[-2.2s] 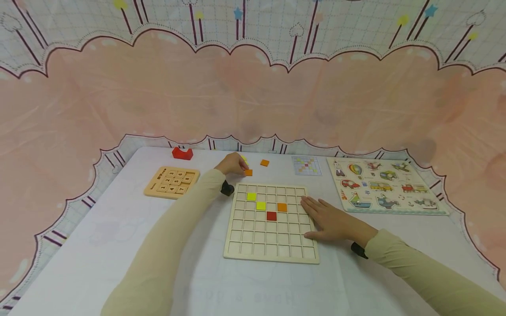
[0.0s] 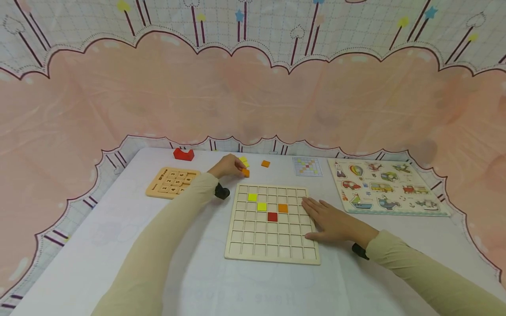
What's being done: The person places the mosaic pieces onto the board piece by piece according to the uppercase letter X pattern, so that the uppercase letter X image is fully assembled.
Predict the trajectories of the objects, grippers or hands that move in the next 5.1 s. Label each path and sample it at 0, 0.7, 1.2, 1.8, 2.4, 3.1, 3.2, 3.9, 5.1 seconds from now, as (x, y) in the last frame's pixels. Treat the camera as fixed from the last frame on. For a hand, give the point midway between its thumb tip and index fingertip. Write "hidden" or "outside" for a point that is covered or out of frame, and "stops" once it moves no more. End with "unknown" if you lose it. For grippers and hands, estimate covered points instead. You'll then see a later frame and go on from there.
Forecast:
orange square mosaic tile: (245, 173) (274, 183) (287, 193) (292, 200) stops
left hand: (239, 172) (268, 184) (280, 193) (285, 200) (284, 199) (276, 188) (271, 183) (239, 162) (232, 159)

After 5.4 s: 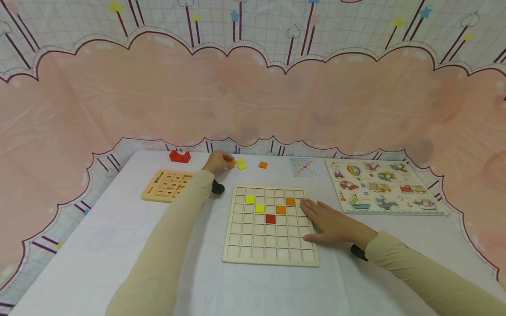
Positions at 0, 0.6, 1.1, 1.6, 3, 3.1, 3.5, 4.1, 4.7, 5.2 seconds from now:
orange square mosaic tile: (231, 164) (232, 166) (231, 167) (239, 169) (260, 224) (260, 225) stops
left hand: (228, 164) (227, 167) (227, 168) (233, 171) (254, 226) (254, 228) (253, 230) (252, 224) (243, 175) (254, 162)

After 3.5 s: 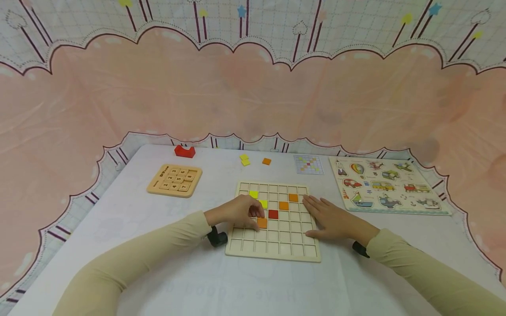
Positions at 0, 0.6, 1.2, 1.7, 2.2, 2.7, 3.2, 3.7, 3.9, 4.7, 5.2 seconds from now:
left hand: (256, 225) (255, 219) (247, 171) (257, 159) (261, 162) (262, 165) (265, 169) (263, 171) (263, 170) (261, 169) (258, 169)

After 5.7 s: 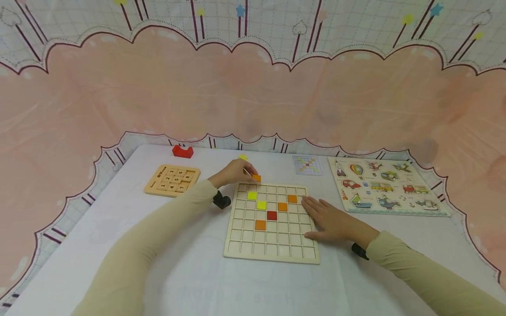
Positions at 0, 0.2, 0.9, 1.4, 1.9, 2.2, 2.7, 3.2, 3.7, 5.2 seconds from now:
orange square mosaic tile: (256, 178) (255, 188) (250, 221) (248, 233) stops
left hand: (251, 179) (250, 189) (245, 223) (242, 235) (241, 236) (241, 236) (241, 234) (242, 215) (236, 175) (237, 169)

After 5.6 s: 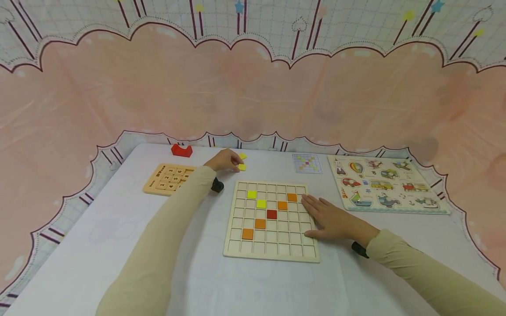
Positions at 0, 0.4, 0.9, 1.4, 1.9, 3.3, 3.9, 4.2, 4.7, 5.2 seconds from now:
yellow square mosaic tile: (242, 167) (241, 166) (246, 168) (261, 189) (276, 215) (283, 225) stops
left hand: (235, 168) (235, 167) (239, 171) (255, 191) (268, 216) (275, 226) (273, 222) (267, 209) (246, 170) (235, 155)

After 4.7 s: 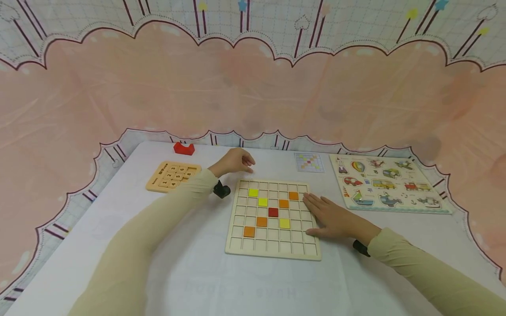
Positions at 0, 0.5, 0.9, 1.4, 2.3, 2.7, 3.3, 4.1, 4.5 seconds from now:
yellow square mosaic tile: (244, 155) (244, 155) (244, 155) (244, 158) (239, 162) (240, 161) (254, 169) (276, 205) (288, 224)
left hand: (248, 169) (237, 154) (242, 157) (238, 159) (233, 162) (235, 162) (249, 171) (270, 207) (283, 225)

